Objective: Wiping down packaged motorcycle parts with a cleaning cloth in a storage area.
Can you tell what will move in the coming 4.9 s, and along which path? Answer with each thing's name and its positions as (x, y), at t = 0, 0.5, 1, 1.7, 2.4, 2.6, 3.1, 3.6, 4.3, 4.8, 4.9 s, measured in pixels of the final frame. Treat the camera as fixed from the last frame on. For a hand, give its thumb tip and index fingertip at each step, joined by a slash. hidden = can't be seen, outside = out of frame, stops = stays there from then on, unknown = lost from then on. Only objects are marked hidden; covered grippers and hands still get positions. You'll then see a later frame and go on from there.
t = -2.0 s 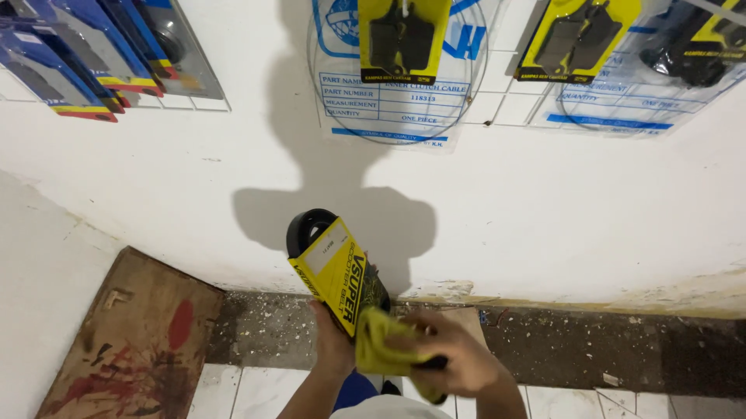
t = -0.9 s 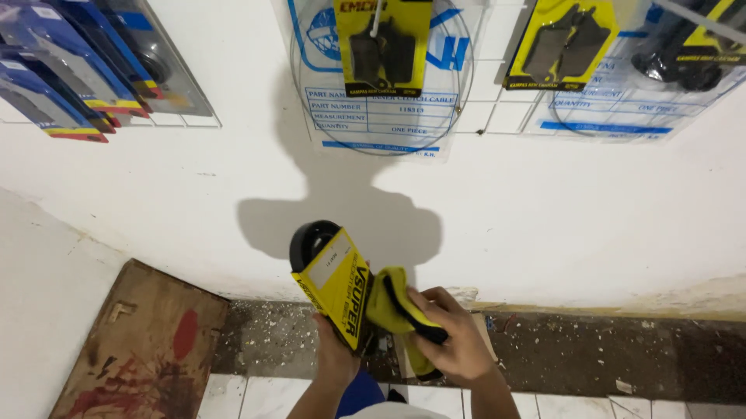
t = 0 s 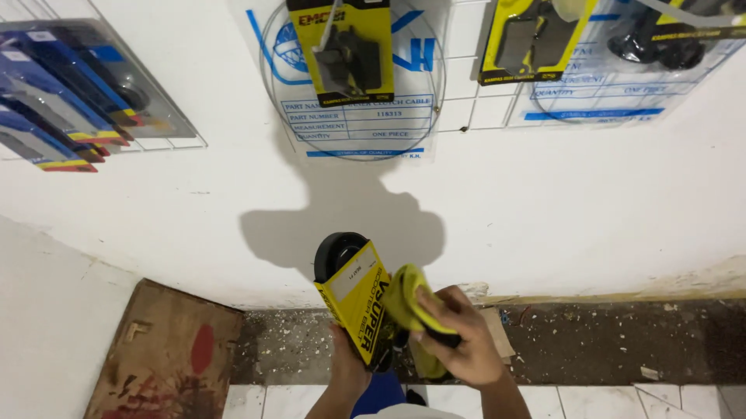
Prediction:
scooter belt in yellow VSuper sleeve: (359, 300) (361, 295) (352, 291) (365, 308) (361, 303) (363, 295) (362, 297) (365, 304) (362, 318) (357, 319) (354, 315)
yellow-green cleaning cloth: (417, 314) (407, 317) (392, 337) (408, 311) (393, 325) (380, 347) (375, 357) (373, 336) (405, 302) (395, 305) (392, 318)
left hand: (331, 325)/(363, 303) (335, 324)/(365, 305) (330, 325)/(358, 313) (335, 332)/(367, 312) (359, 343)/(371, 325) (376, 355)/(363, 319) (374, 355)/(371, 318) (343, 344)/(371, 331) (347, 344)/(363, 334) (328, 334)/(362, 311) (321, 328)/(367, 309)
right hand: (411, 342)/(412, 307) (406, 345)/(409, 321) (399, 353)/(393, 328) (407, 328)/(405, 296) (401, 342)/(396, 317) (390, 364)/(385, 342) (382, 371)/(376, 348) (381, 354)/(378, 334) (404, 321)/(406, 293) (396, 320)/(401, 283) (395, 332)/(396, 293)

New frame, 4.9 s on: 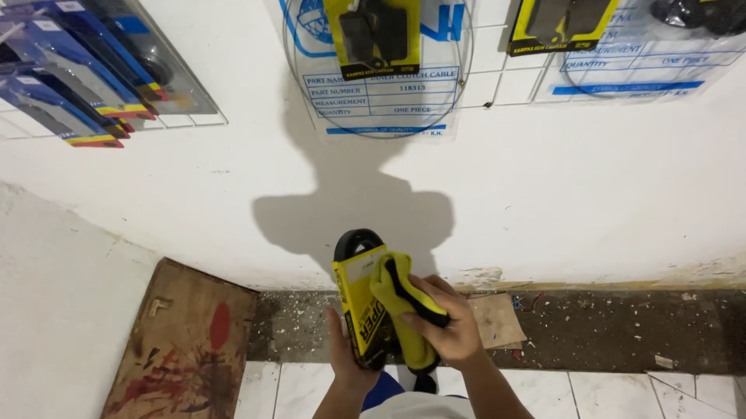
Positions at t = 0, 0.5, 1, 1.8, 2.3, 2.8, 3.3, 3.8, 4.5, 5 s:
scooter belt in yellow VSuper sleeve: (365, 299) (361, 283) (385, 313) (389, 311) (364, 284) (359, 272) (377, 290) (373, 292) (367, 285) (375, 288)
yellow-green cleaning cloth: (403, 303) (411, 355) (429, 279) (436, 275) (412, 347) (426, 313) (417, 281) (409, 286) (404, 285) (420, 269)
left hand: (332, 312)/(378, 294) (353, 297)/(347, 271) (374, 318)/(364, 289) (376, 315)/(368, 288) (350, 295)/(345, 273) (374, 345)/(328, 268) (393, 356)/(355, 293) (387, 359)/(370, 312) (383, 354)/(354, 289) (387, 356)/(353, 291)
right hand: (406, 316)/(407, 277) (424, 372)/(423, 342) (430, 295)/(433, 266) (433, 288)/(443, 251) (423, 368)/(410, 342) (430, 335)/(424, 302) (413, 303)/(428, 273) (410, 308)/(414, 285) (406, 303)/(415, 285) (417, 287)/(424, 255)

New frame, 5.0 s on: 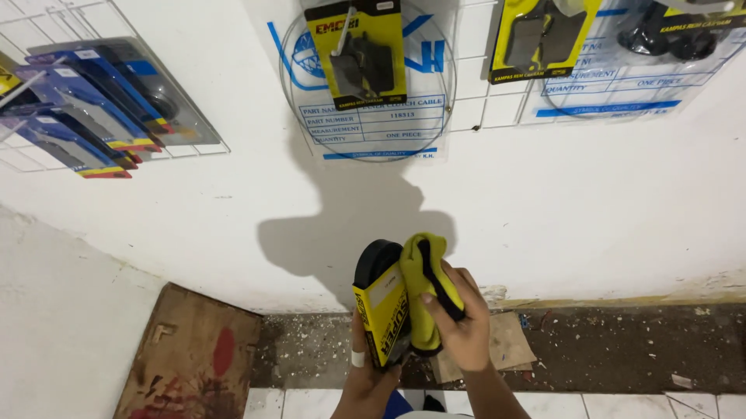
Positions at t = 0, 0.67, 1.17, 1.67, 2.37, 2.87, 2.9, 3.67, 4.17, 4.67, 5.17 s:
scooter belt in yellow VSuper sleeve: (382, 306) (371, 295) (369, 292) (365, 288) (364, 281) (371, 282) (371, 282) (367, 294) (369, 288) (391, 310) (387, 299)
yellow-green cleaning cloth: (427, 286) (386, 348) (383, 359) (397, 349) (414, 332) (403, 353) (403, 349) (426, 307) (419, 359) (429, 295) (419, 323)
left hand: (395, 376)/(360, 308) (389, 376)/(345, 311) (392, 373)/(343, 307) (400, 368)/(333, 297) (395, 360)/(333, 288) (402, 367)/(338, 294) (398, 367)/(338, 295) (378, 380)/(365, 310) (416, 365)/(360, 289) (416, 376)/(383, 301) (408, 378)/(380, 298)
right hand: (424, 305)/(430, 273) (396, 360)/(393, 341) (398, 370)/(390, 343) (411, 363)/(399, 338) (424, 344)/(417, 326) (418, 360)/(412, 344) (421, 355)/(417, 342) (429, 322)/(428, 292) (434, 371)/(431, 343) (436, 314)/(438, 294) (433, 329)/(428, 312)

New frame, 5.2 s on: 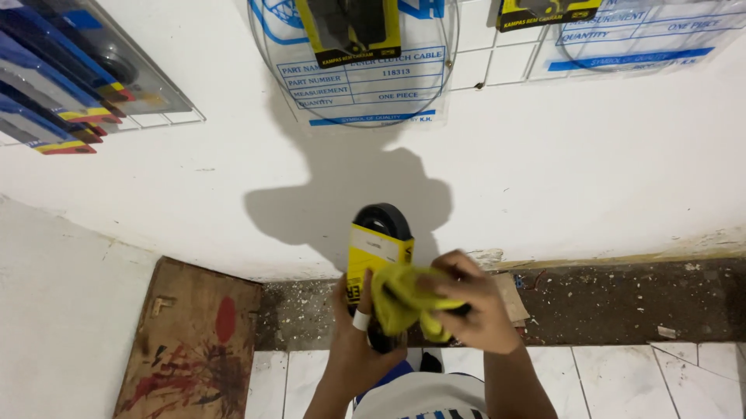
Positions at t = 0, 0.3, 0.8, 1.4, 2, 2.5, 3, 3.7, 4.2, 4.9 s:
scooter belt in yellow VSuper sleeve: (378, 275) (387, 288) (382, 280) (384, 291) (389, 288) (387, 290) (383, 276) (396, 287) (387, 276) (392, 280)
yellow-green cleaning cloth: (410, 299) (436, 271) (416, 296) (431, 279) (442, 270) (433, 288) (412, 304) (420, 266) (407, 291) (408, 288)
left hand: (401, 350)/(370, 274) (412, 355)/(381, 283) (405, 351)/(377, 278) (407, 353)/(377, 284) (408, 351)/(381, 283) (410, 354)/(379, 285) (412, 349)/(375, 277) (415, 355)/(385, 278) (408, 348)/(378, 275) (409, 359)/(398, 303)
right hand: (424, 304)/(419, 288) (442, 289)/(448, 271) (430, 309)/(429, 290) (435, 295)/(435, 273) (443, 283)/(452, 257) (439, 302)/(443, 283) (427, 315)/(420, 292) (431, 283)/(428, 257) (422, 309)/(432, 298) (427, 310)/(424, 293)

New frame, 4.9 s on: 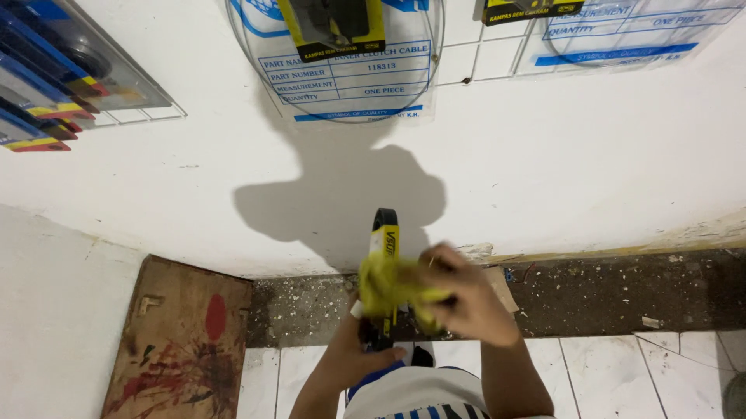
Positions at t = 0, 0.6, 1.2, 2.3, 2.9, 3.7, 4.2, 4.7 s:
scooter belt in yellow VSuper sleeve: (381, 279) (367, 274) (390, 296) (373, 281) (347, 264) (376, 255) (389, 247) (380, 257)
yellow-green cleaning cloth: (396, 287) (386, 335) (427, 241) (379, 295) (333, 325) (451, 286) (398, 323) (395, 303)
left hand: (398, 358)/(387, 302) (393, 343)/(356, 267) (395, 374)/(380, 286) (357, 372)/(364, 315) (327, 338)/(340, 303) (353, 343)/(365, 294) (396, 341)/(377, 268) (395, 354)/(372, 284)
right hand: (416, 309)/(413, 292) (410, 336)/(391, 327) (433, 253)/(435, 218) (391, 318)/(386, 292) (346, 345)/(337, 312) (448, 301)/(463, 261) (421, 338)/(423, 301) (403, 321)/(405, 295)

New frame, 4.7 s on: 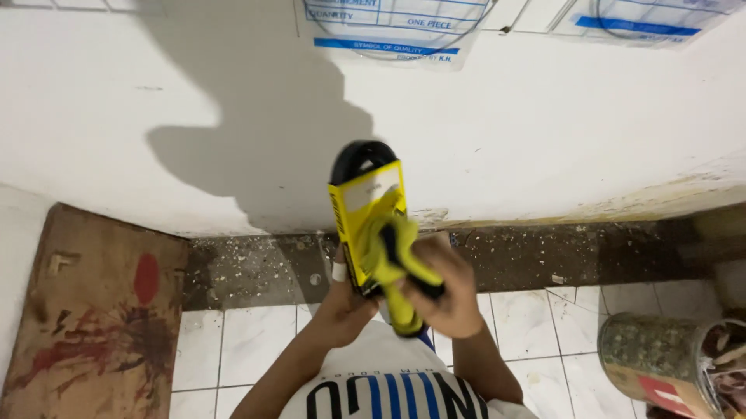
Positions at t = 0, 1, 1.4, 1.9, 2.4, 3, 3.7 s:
scooter belt in yellow VSuper sleeve: (368, 218) (384, 217) (376, 210) (379, 227) (371, 223) (375, 230) (364, 223)
yellow-green cleaning cloth: (396, 263) (387, 279) (392, 262) (417, 215) (363, 275) (421, 218) (437, 219)
left hand: (379, 314)/(359, 244) (382, 298)/(364, 237) (383, 297)/(355, 231) (382, 300)/(355, 239) (375, 295)/(357, 242) (376, 299)/(357, 243) (356, 269)/(340, 230)
right hand: (401, 281)/(409, 255) (402, 281)/(395, 272) (401, 270)/(391, 257) (412, 234)/(433, 199) (379, 288)/(375, 259) (416, 233)/(434, 197) (433, 220)/(450, 186)

